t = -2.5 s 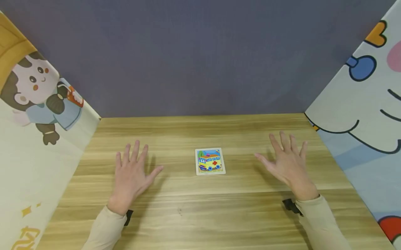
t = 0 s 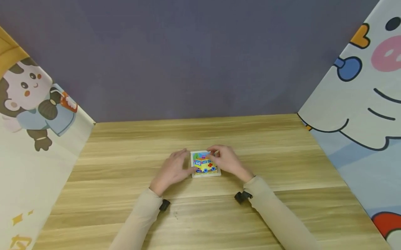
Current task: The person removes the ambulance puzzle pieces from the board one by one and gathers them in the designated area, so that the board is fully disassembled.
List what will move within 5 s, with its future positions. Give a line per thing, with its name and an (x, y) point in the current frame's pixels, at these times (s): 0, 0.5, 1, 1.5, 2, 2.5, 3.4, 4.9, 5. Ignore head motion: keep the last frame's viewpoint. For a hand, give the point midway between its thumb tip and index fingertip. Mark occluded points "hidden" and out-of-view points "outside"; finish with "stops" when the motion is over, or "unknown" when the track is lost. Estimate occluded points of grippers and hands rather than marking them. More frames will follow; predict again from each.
green and blue corner puzzle piece: (197, 156) (197, 156) (196, 156) (197, 156) (196, 155) (196, 155) (196, 155) (225, 150) (227, 149)
right hand: (208, 155) (199, 158) (199, 160) (200, 158) (199, 155) (200, 154) (200, 154) (229, 147) (231, 146)

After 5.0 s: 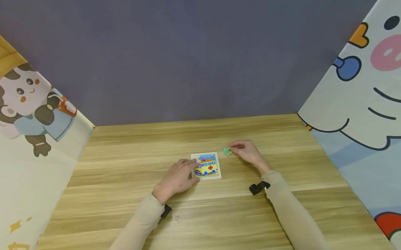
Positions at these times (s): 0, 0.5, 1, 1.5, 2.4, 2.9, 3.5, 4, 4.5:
green and blue corner puzzle piece: (227, 151) (236, 148) (244, 146) stops
right hand: (232, 148) (242, 145) (248, 142) (248, 142) (244, 142) (232, 147) (218, 152) (206, 156) (200, 159)

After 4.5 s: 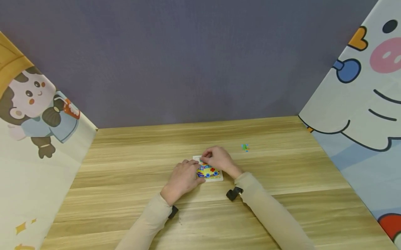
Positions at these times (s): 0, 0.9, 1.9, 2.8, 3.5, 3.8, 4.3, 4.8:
blue edge puzzle piece with red siren: hidden hidden (205, 158) (209, 158) (215, 156) (218, 154) (226, 153) (235, 150)
right hand: (202, 160) (201, 161) (202, 160) (206, 161) (213, 158) (217, 157) (224, 155) (234, 152)

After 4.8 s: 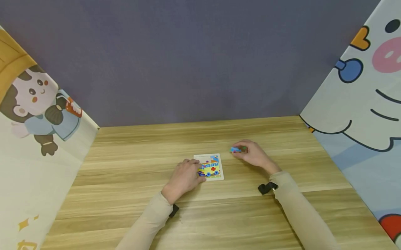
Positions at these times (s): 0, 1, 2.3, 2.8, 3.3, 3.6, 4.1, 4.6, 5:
blue edge puzzle piece with red siren: (236, 149) (253, 145) stops
right hand: (235, 151) (253, 146) (256, 146) (251, 147) (245, 149) (241, 150) (230, 154) (220, 156) (213, 157)

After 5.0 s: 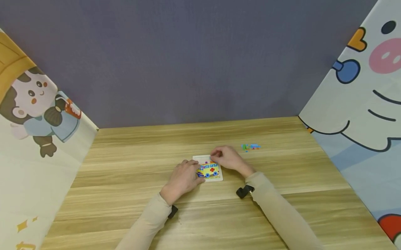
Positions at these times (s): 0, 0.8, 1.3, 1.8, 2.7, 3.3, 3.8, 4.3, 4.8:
blue and orange corner puzzle piece: (213, 160) (213, 159) (215, 159) (215, 158) (226, 157) (239, 155) (252, 152) (261, 151) (263, 151)
right hand: (212, 158) (211, 160) (212, 162) (213, 160) (225, 160) (239, 157) (253, 153) (262, 152) (264, 151)

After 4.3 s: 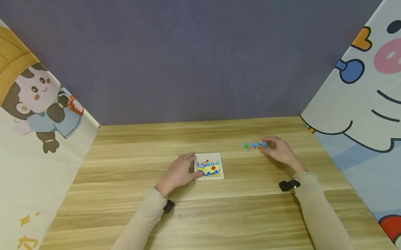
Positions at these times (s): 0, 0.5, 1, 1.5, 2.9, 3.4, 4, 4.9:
right hand: (263, 146) (265, 145) (267, 145) (267, 146) (247, 151) (236, 156) (219, 160) (204, 167)

